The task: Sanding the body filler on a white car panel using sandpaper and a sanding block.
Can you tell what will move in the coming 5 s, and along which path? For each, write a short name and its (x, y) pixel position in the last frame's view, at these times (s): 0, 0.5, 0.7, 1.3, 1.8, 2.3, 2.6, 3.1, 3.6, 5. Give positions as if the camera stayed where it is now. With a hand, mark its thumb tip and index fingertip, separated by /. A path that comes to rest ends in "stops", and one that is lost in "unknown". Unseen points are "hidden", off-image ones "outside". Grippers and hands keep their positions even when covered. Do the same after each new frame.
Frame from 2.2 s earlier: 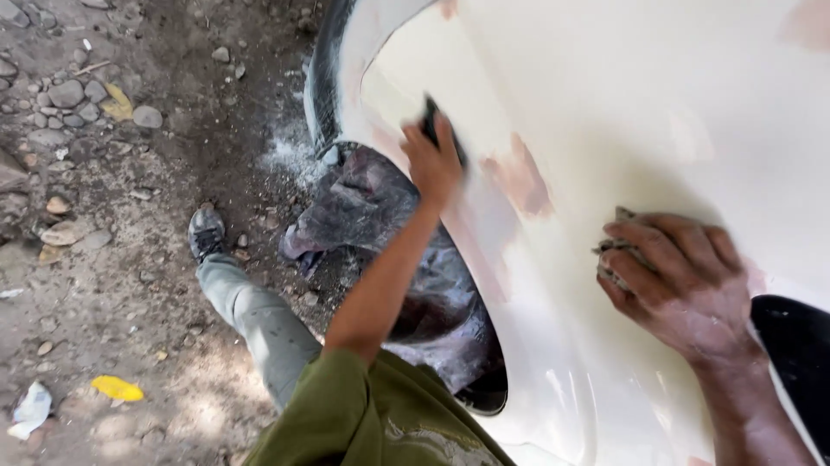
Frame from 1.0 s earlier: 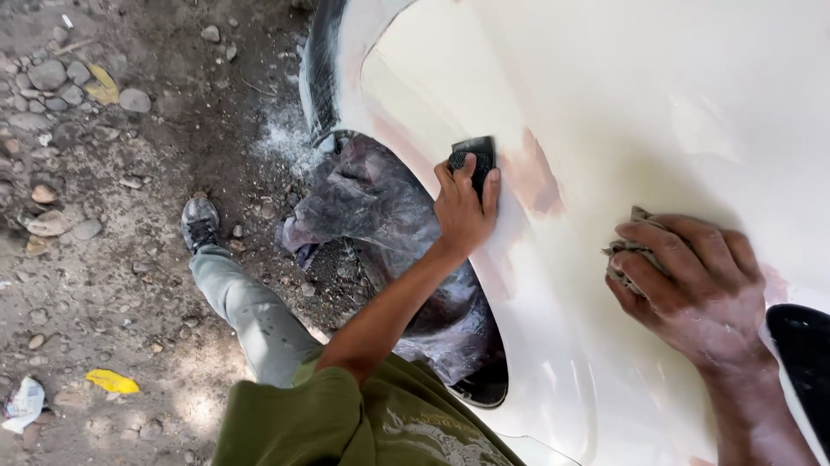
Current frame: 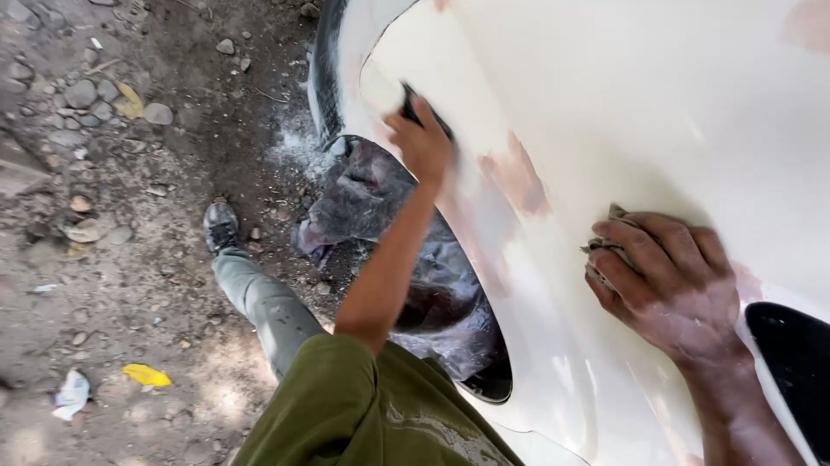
black sanding block wrapped in sandpaper: (421, 111) (447, 140) (430, 134) (420, 128) (380, 78) (417, 111) (399, 96) (441, 141) (434, 133) (410, 92)
left hand: (432, 112)/(412, 123) (443, 117)/(413, 130) (437, 128)/(404, 144) (418, 114)/(394, 125) (395, 81)/(369, 96) (408, 87)/(387, 104) (403, 86)/(388, 106) (430, 110)/(408, 120) (434, 119)/(408, 115) (447, 129)/(415, 134)
right hand: (597, 266)/(603, 266) (608, 263)/(617, 264) (606, 267)/(613, 264) (597, 265)/(602, 263) (582, 247)/(594, 246) (437, 59)/(442, 56) (421, 39)/(426, 41) (604, 232)/(606, 240) (603, 252)/(606, 267) (610, 252)/(615, 271)

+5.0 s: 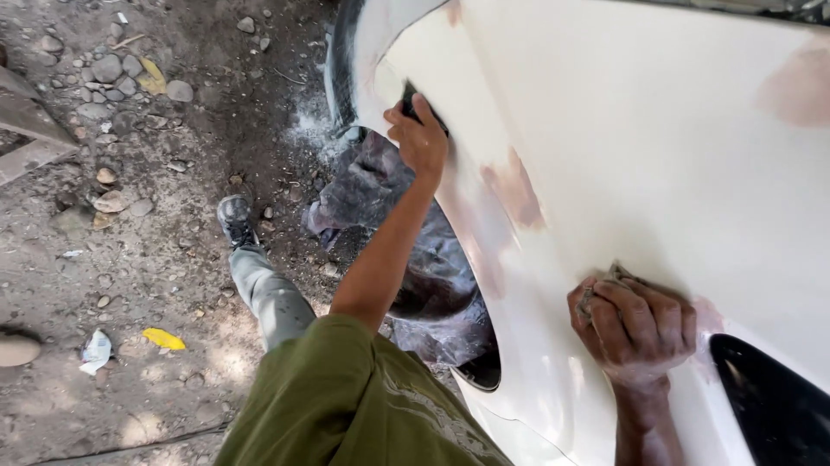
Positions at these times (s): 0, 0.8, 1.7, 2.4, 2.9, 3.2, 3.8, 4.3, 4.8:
black sanding block wrapped in sandpaper: (419, 107) (466, 171) (485, 228) (449, 315) (435, 396) (453, 412) (375, 411) outside outside
crumpled grey rag: (600, 287) (606, 298) (602, 293) (461, 373) (390, 413) (403, 398) (364, 345) outside (456, 461)
left hand: (452, 145)/(422, 147) (466, 156)/(440, 153) (492, 217)/(467, 202) (417, 65)/(400, 64) (518, 306)/(505, 266) (424, 369)/(414, 401) (397, 369)/(388, 368) outside outside
right hand: (592, 289)/(594, 308) (595, 289)/(596, 312) (592, 286)/(597, 310) (445, 322)/(434, 332) (434, 395)/(422, 395) (451, 422)/(443, 401) (373, 422)/(390, 413) outside outside

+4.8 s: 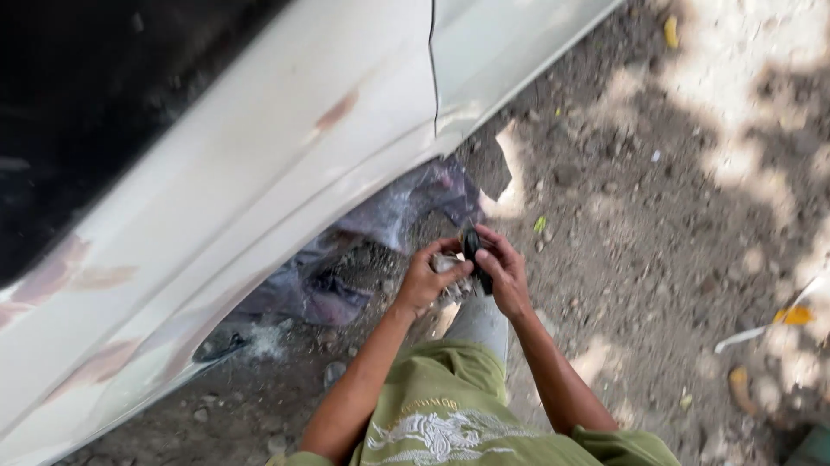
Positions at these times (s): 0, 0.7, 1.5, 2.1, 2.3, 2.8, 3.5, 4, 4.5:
black sanding block wrapped in sandpaper: (476, 256) (443, 298) (487, 306) (502, 291) (501, 289) (501, 241) (515, 214) (482, 232) (456, 318)
crumpled grey rag: (447, 269) (420, 315) (461, 326) (471, 295) (473, 289) (449, 176) (460, 148) (467, 191) (373, 434)
left hand: (467, 263)/(462, 241) (417, 304)/(418, 290) (483, 330)/(474, 304) (493, 290)/(474, 275) (491, 288)/(479, 269) (452, 183)/(458, 160) (457, 156)/(459, 141) (468, 186)/(471, 181) (344, 429)/(356, 412)
right hand: (478, 252)/(476, 227) (473, 280)/(454, 273) (507, 309)/(490, 288) (521, 300)/(506, 271) (519, 290)/(509, 273) (502, 238)/(499, 231) (512, 213)/(512, 209) (489, 221)/(484, 221) (450, 299)/(447, 301)

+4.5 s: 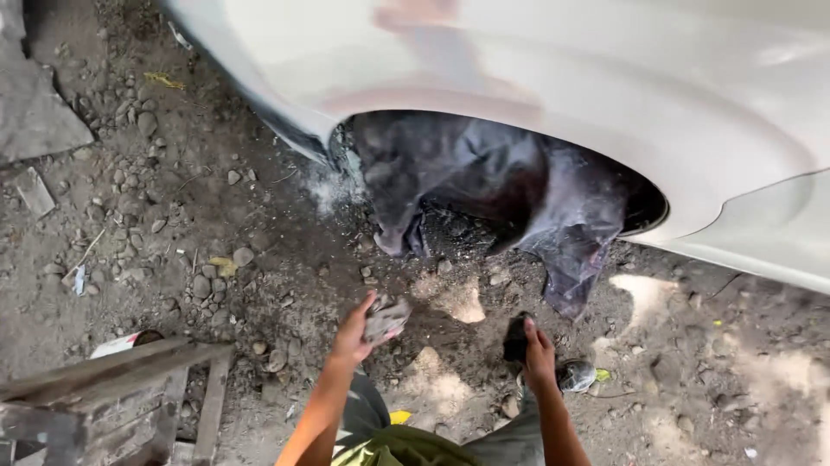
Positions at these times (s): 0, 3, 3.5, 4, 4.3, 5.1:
black sanding block wrapped in sandpaper: (517, 338) (222, 422) (221, 423) (220, 416) (256, 398) (286, 251)
crumpled grey rag: (385, 318) hidden hidden hidden (39, 337) (234, 155)
right hand: (534, 319)/(525, 320) (203, 415)/(231, 409) (203, 417)/(231, 409) (203, 412)/(232, 407) (238, 384)/(262, 386) (286, 233)/(299, 241)

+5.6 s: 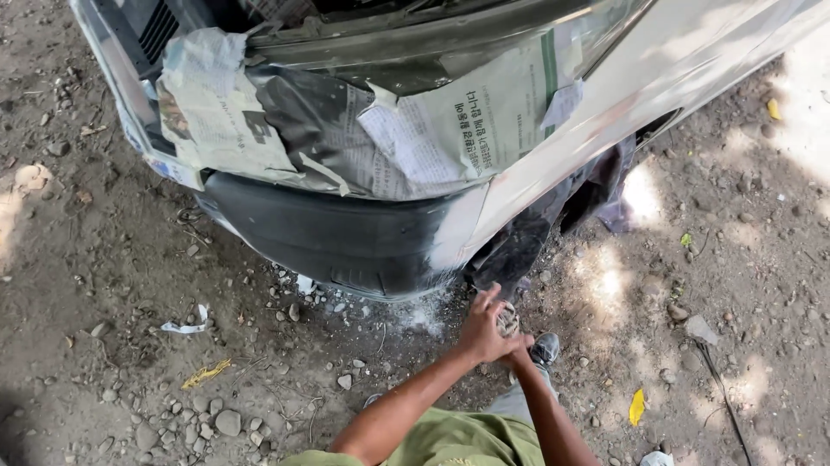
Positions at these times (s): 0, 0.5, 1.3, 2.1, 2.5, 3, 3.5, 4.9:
black sanding block wrapped in sandpaper: hidden hidden (598, 167) (548, 195) (536, 208) (579, 179) (562, 188) (579, 180)
crumpled grey rag: (506, 320) (529, 310) (594, 96) (596, 93) (594, 96) (586, 105) (591, 97) (582, 106)
left hand: (528, 337)/(506, 301) (533, 318)/(539, 307) (592, 145)/(584, 139) (588, 145)/(581, 140) (583, 148)/(585, 138) (573, 156)/(581, 148) (574, 155)/(585, 147) (563, 160)/(576, 149)
right hand: (481, 345)/(485, 330) (474, 324)/(476, 312) (569, 176)/(587, 167) (548, 188)/(570, 179) (541, 192)/(563, 185) (558, 179)/(582, 174) (554, 181)/(584, 173) (567, 174)/(589, 170)

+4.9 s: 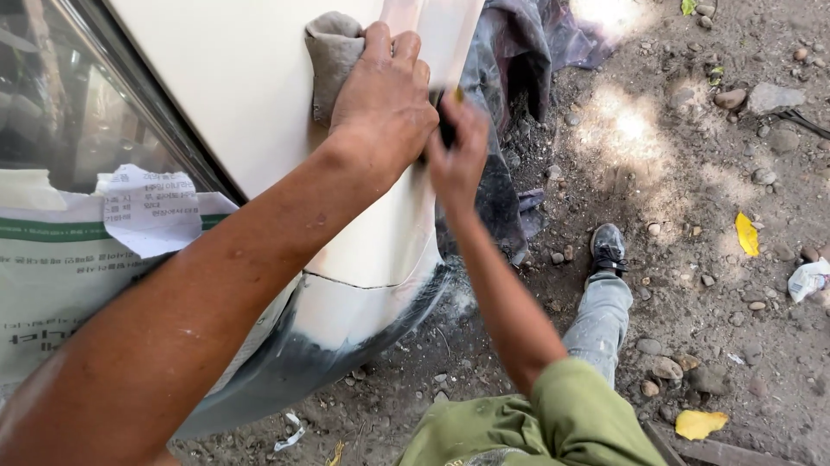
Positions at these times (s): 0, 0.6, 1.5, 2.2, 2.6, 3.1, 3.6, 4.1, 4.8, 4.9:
black sanding block wrapped in sandpaper: (445, 122) (451, 95) (403, 200) (411, 206) (428, 165) (447, 101) (417, 187) (437, 122) stops
crumpled grey rag: (335, 60) (339, 75) (317, 56) (318, 62) (326, 57) (323, 64) (325, 65) (341, 72) (341, 80) (343, 78)
left hand: (378, 145)/(386, 113) (382, 158)/(387, 118) (377, 119)/(372, 93) (379, 120)/(372, 90) (378, 130)/(377, 93) (372, 138)/(382, 98) (380, 136)/(382, 104) (372, 154)/(380, 121) stops
right hand: (425, 126)/(444, 100) (435, 117)/(450, 89) (416, 186)/(417, 167) (400, 196)/(422, 162) (406, 171)/(429, 143) (425, 125)/(449, 98) (409, 177)/(423, 151) (419, 145)/(436, 102) stops

